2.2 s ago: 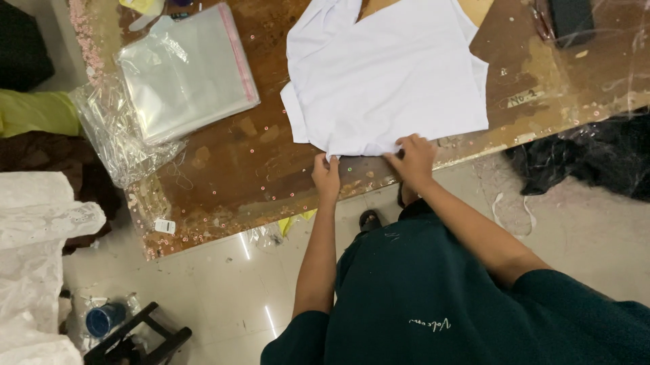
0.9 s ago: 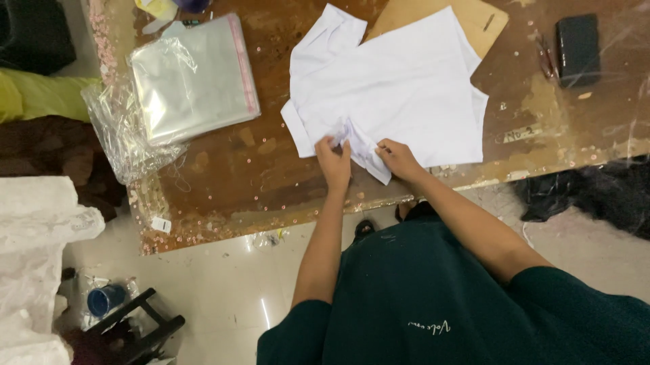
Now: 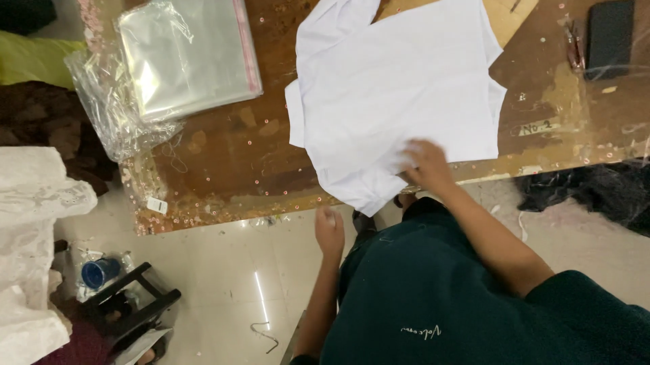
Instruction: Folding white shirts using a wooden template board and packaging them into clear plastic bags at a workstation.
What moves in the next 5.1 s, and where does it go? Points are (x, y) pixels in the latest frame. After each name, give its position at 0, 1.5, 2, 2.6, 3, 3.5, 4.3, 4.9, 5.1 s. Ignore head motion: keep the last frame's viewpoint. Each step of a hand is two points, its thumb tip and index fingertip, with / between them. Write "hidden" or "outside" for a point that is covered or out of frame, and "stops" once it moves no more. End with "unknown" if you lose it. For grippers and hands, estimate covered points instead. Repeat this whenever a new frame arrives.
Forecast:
white short-sleeved shirt: (394, 96) (405, 96) (405, 96) (405, 96) (405, 96) (410, 99) (421, 82) (414, 66) (406, 67)
wooden template board: (505, 15) outside outside (347, 119) (343, 115) (304, 114) stops
left hand: (338, 211)/(330, 208) (355, 149)/(340, 135) (352, 152)/(336, 138) (294, 161)/(287, 152) (295, 158)/(286, 149) (348, 193)/(343, 199) (354, 139)/(357, 133) (362, 123)/(357, 108) (339, 57)/(331, 47)
right hand: (399, 165)/(402, 152) (508, 3)/outside outside (389, 57)/(395, 52) (376, 139)/(374, 128) (485, 156)/(502, 165) (443, 147)/(447, 138) (465, 104)/(479, 90) (466, 46)/(474, 23)

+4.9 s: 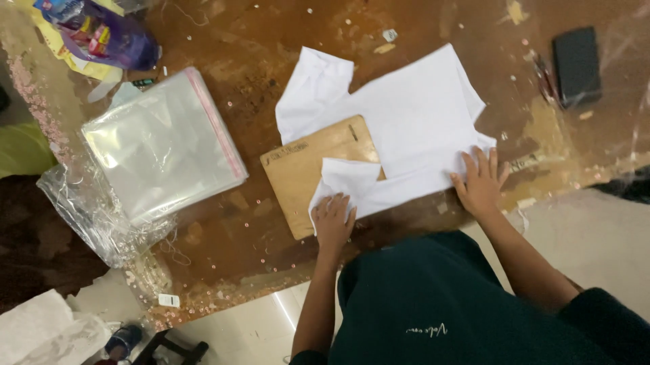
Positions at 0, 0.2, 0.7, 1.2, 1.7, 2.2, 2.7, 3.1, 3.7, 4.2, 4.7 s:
white short-sleeved shirt: (391, 137) (382, 137) (383, 142) (390, 159) (389, 165) (398, 156) (385, 150) (380, 151) (337, 185) (336, 185) (353, 175)
wooden template board: (317, 170) (317, 170) (317, 170) (317, 170) (317, 170) (317, 170) (317, 170) (317, 170) (317, 170) (290, 178) (416, 191)
left hand: (353, 206)/(345, 193) (315, 146)/(304, 138) (301, 126)/(296, 121) (335, 196)/(332, 186) (370, 200)/(359, 181) (376, 190)/(366, 170) (482, 197)/(480, 170) (482, 174)/(480, 159) (315, 244)/(316, 237) (310, 238)/(308, 241) (358, 250)/(357, 247)
right hand: (450, 173)/(460, 153) (438, 113)/(441, 93) (430, 82)/(431, 77) (436, 141)/(438, 123) (426, 129)/(437, 104) (434, 122)/(445, 94) (459, 102)/(463, 85) (453, 85)/(455, 77) (286, 165)/(289, 157) (307, 159)/(307, 145) (396, 149)/(385, 147)

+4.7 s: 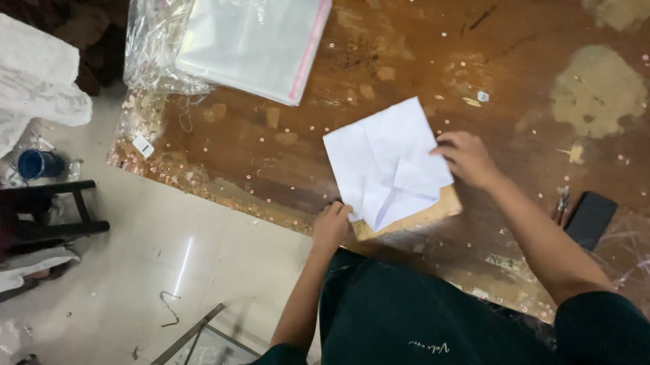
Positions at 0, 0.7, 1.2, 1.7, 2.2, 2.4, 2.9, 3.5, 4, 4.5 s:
white short-sleeved shirt: (388, 162) (391, 168) (388, 170) (389, 166) (396, 161) (396, 161) (403, 163) (395, 179) (393, 185) (406, 184)
wooden template board: (418, 215) (413, 220) (408, 221) (419, 239) (418, 233) (419, 234) (464, 285) (513, 174) (508, 159) (508, 159)
left hand: (346, 218)/(349, 213) (360, 204)/(351, 198) (355, 173)/(352, 159) (387, 155)/(389, 137) (390, 155)/(393, 137) (391, 155)/(394, 138) (397, 157)/(402, 140) (357, 185)/(349, 167) (366, 202)/(348, 188) (406, 216)/(408, 200)
right hand: (443, 162)/(437, 154) (438, 179)/(445, 173) (410, 236)/(411, 238) (425, 270)/(424, 277) (417, 276)/(411, 279) (410, 270)/(402, 271) (473, 335)/(469, 335) (500, 223)/(501, 225) (428, 194)/(435, 191) (400, 182)/(405, 186)

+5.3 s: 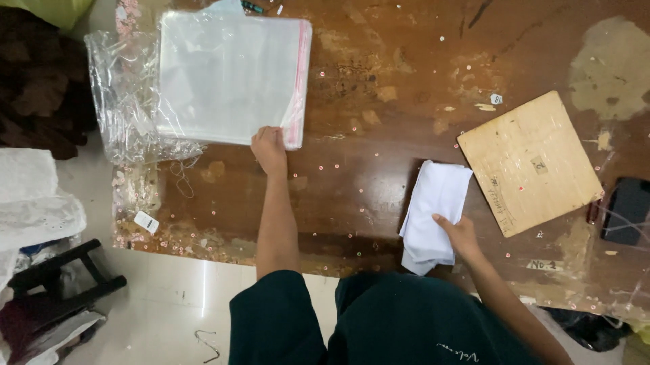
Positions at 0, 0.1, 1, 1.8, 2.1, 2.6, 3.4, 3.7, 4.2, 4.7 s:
white short-sleeved shirt: (435, 213) (437, 212) (491, 262) (476, 303) (441, 243) (440, 224) (438, 231) (459, 210) (440, 205) (428, 197)
clear plastic bag: (234, 79) (235, 79) (380, 214) (420, 220) (433, 223) (446, 234) (433, 227) (454, 205) (432, 197) (424, 191)
left hand: (281, 134)/(279, 133) (277, 131)/(278, 131) (415, 266)/(411, 253) (442, 255)/(456, 250) (473, 289)/(484, 275) (512, 342)/(528, 321) (417, 253)/(396, 238) (491, 258)/(482, 234) (408, 280)/(396, 247) (388, 260)/(387, 255)
right hand: (436, 214)/(445, 218) (437, 213)/(446, 217) (487, 257)/(494, 255) (469, 293)/(464, 281) (449, 257)/(453, 254) (427, 230)/(440, 220) (428, 261)/(431, 234) (457, 248)/(437, 236) (457, 257)/(465, 240) (419, 278)/(418, 268)

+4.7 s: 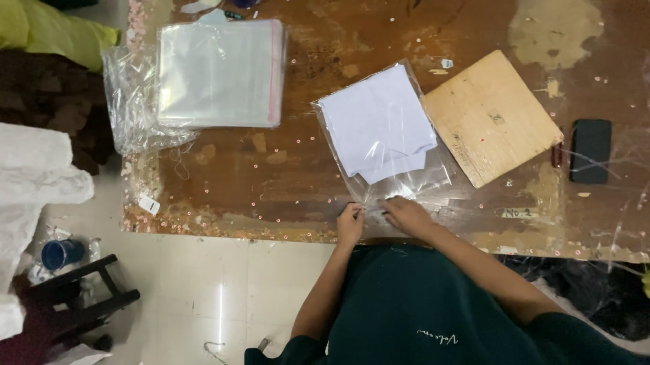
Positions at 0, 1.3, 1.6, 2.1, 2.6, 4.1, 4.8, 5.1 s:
white short-sleeved shirt: (376, 124) (376, 124) (376, 124) (375, 150) (378, 152) hidden hidden hidden
clear plastic bag: (384, 137) (375, 137) (374, 134) (373, 150) (377, 152) hidden hidden hidden
left hand: (361, 210)/(362, 206) (332, 201)/(336, 189) (340, 200)/(335, 198) (340, 200)/(332, 189) (360, 215)/(360, 190) (455, 207)/(460, 200) (469, 219)/(474, 210) (442, 236)/(451, 228)
right hand: (386, 215)/(384, 206) (456, 193)/(462, 182) (430, 187)/(427, 184) (424, 181)/(429, 173) (413, 207)/(413, 181) (585, 140)/(626, 133) (591, 168)/(623, 159) (522, 230)/(547, 224)

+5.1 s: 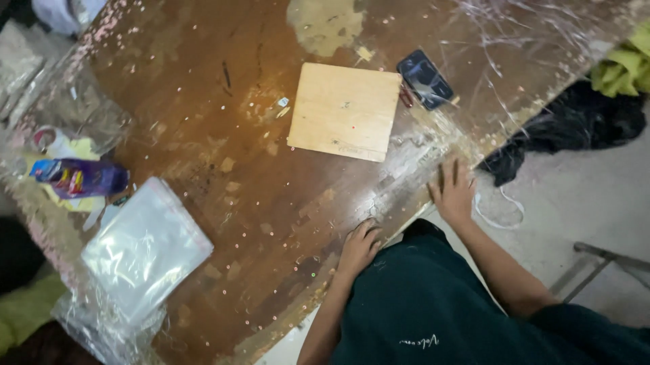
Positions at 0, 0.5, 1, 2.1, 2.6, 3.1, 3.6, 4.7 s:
white short-sleeved shirt: hidden hidden outside outside outside outside (423, 330) (319, 221)
left hand: (379, 240)/(382, 227) (428, 306)/(439, 300) outside outside outside outside (372, 348)/(374, 339) (296, 251)/(282, 241)
right hand: (432, 181)/(444, 161) (454, 313)/(461, 306) outside outside outside outside (523, 289)/(522, 285) (348, 187)/(349, 164)

